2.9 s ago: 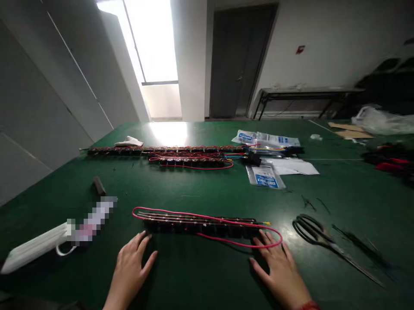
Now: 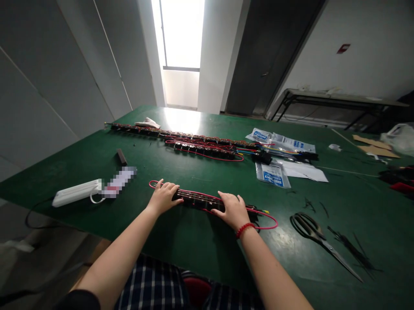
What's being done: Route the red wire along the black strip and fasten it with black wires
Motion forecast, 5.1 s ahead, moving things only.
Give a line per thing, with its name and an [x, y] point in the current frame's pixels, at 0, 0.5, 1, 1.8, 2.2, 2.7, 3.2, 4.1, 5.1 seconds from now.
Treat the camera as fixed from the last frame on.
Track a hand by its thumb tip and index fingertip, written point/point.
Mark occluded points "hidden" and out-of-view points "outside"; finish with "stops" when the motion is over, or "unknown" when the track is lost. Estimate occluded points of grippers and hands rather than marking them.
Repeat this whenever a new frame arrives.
short black strip with metal rods: [204, 202] [202, 195] [201, 193] [208, 219] [212, 224] [212, 229] stops
red wire: [204, 195] [204, 188] [201, 185] [209, 209] [213, 215] [214, 218] [216, 219] [214, 215] [216, 215]
scissors: [320, 239] [320, 239] [320, 239] [320, 239] [320, 239] [320, 239] [325, 247] [283, 208] [302, 200]
bundle of short black wire ties: [350, 247] [350, 247] [350, 247] [350, 247] [350, 247] [350, 247] [350, 247] [350, 247] [353, 238]
left hand: [182, 199]/[180, 188] [183, 190]/[177, 183] [181, 190]/[175, 183] [184, 214]/[180, 204] [170, 211]/[170, 200] [170, 216]/[167, 205] [169, 216]/[167, 205] [168, 213]/[167, 204] [169, 212]/[167, 203]
right hand: [213, 208]/[218, 194] [210, 200]/[219, 195] [209, 196]/[217, 193] [219, 224]/[228, 218] [228, 230]/[235, 223] [227, 234]/[235, 226] [293, 220]/[291, 216] [291, 199]/[297, 194] [327, 224]/[344, 223]

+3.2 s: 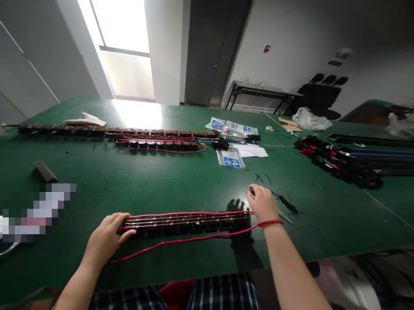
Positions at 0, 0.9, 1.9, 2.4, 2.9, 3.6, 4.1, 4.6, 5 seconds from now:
short black strip with metal rods: [188, 225] [185, 222] [187, 222] [187, 220] [187, 221] [182, 221] [184, 220] [200, 226] [201, 226]
red wire: [188, 214] [186, 210] [187, 209] [188, 209] [187, 211] [181, 210] [173, 213] [179, 222] [180, 221]
scissors: [272, 208] [242, 185] [254, 174] stops
bundle of short black wire ties: [287, 203] [287, 203] [286, 194] [271, 201] [249, 196] [191, 181] stops
left hand: [133, 229]/[129, 216] [132, 226]/[129, 215] [133, 225]/[129, 214] [132, 225]/[127, 215] [132, 225]/[128, 216] [134, 223]/[130, 214] [140, 229]/[133, 218] [157, 239]/[150, 227] [157, 239]/[147, 228]
right hand: [250, 194]/[248, 191] [247, 176]/[251, 170] [271, 188]/[280, 184] [273, 205]/[272, 197] [254, 201]/[247, 193] [198, 182]/[189, 178] [182, 218]/[176, 208] [183, 234]/[186, 222] [182, 232]/[186, 222]

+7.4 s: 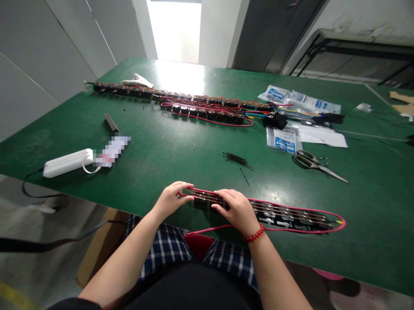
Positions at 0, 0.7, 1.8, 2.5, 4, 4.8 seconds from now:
left hand: [193, 197]/[193, 186] [189, 195]/[187, 187] [189, 195]/[188, 191] [194, 186]/[191, 188] [187, 186]/[187, 189] [190, 189]/[192, 192]

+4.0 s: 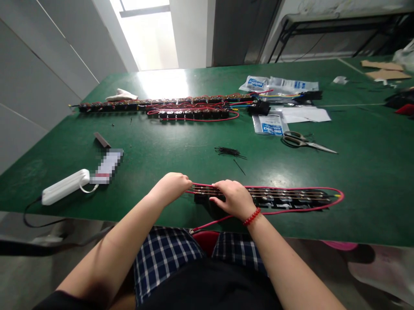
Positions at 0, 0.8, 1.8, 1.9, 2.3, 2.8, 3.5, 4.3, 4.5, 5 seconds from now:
short black strip with metal rods: [257, 197] [257, 194] [254, 194] [254, 194] [255, 196] [255, 199] [274, 204] stops
red wire: [257, 188] [258, 187] [257, 187] [256, 186] [257, 188] [257, 189] [261, 188] [268, 191] [274, 190] [288, 193]
left hand: [185, 186]/[185, 189] [188, 188]/[190, 191] [192, 187]/[188, 190] [189, 185]/[186, 188] [198, 229]/[195, 219] [192, 206]/[193, 206] [200, 180]/[196, 181] [211, 174]/[211, 175] [210, 172]/[210, 172] [206, 172]/[209, 172]
right hand: [212, 198]/[213, 188] [211, 198]/[213, 188] [211, 197]/[213, 188] [211, 197]/[213, 188] [211, 196]/[213, 187] [211, 197]/[213, 187] [216, 184]/[212, 183] [227, 177]/[222, 177] [232, 175]/[227, 174] [246, 179]/[240, 178]

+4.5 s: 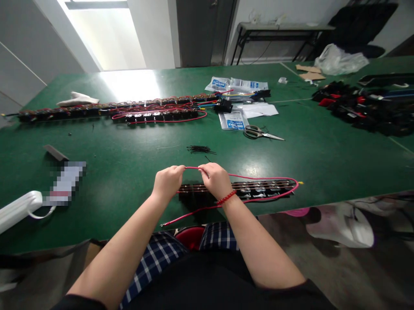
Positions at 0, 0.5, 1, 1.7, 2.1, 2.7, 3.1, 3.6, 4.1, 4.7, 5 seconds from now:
short black strip with metal rods: [237, 190] [237, 190] [237, 190] [204, 184] [196, 186] [197, 188] [192, 189] [191, 190] [189, 189] [190, 188] [195, 189]
red wire: [238, 177] [249, 177] [218, 172] [210, 177] [206, 178] [209, 177] [207, 178] [206, 178] [205, 178] [206, 177] [213, 178]
left hand: [182, 170]/[183, 170] [179, 170]/[182, 170] [170, 174]/[170, 175] [169, 193]/[161, 183] [169, 194]/[154, 191] [168, 194]/[155, 193] [159, 197]/[150, 189] [158, 198]/[150, 192] [159, 198]/[154, 191] [159, 201]/[154, 190] [159, 201]/[154, 193]
right hand: [203, 170]/[198, 169] [214, 171]/[210, 171] [223, 171]/[229, 179] [217, 170]/[225, 176] [214, 171]/[222, 177] [170, 192]/[176, 184] [165, 198]/[164, 183] [165, 199]/[169, 188] [167, 200]/[172, 189] [173, 201]/[174, 189] [182, 198]/[187, 187]

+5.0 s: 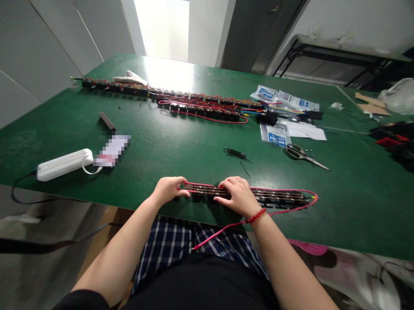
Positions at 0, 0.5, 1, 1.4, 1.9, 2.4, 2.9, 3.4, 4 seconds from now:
short black strip with metal rods: [245, 195] [245, 196] [248, 198] [250, 198] [254, 197] [251, 198] [248, 197] [239, 197] [235, 196]
red wire: [252, 189] [253, 189] [254, 189] [254, 188] [255, 188] [262, 190] [227, 186] [237, 188] [237, 189]
left hand: [191, 194]/[185, 184] [190, 193]/[185, 183] [184, 189]/[184, 180] [185, 190]/[184, 179] [197, 192]/[199, 181] [197, 192]/[199, 185] [211, 197]/[215, 185] [209, 196]/[213, 186] [224, 198]/[227, 187]
right hand: [215, 198]/[220, 189] [214, 200]/[221, 188] [214, 199]/[223, 188] [214, 199]/[222, 189] [215, 200]/[222, 192] [224, 199]/[224, 190] [232, 199]/[229, 186] [241, 199]/[240, 190] [247, 201]/[245, 190]

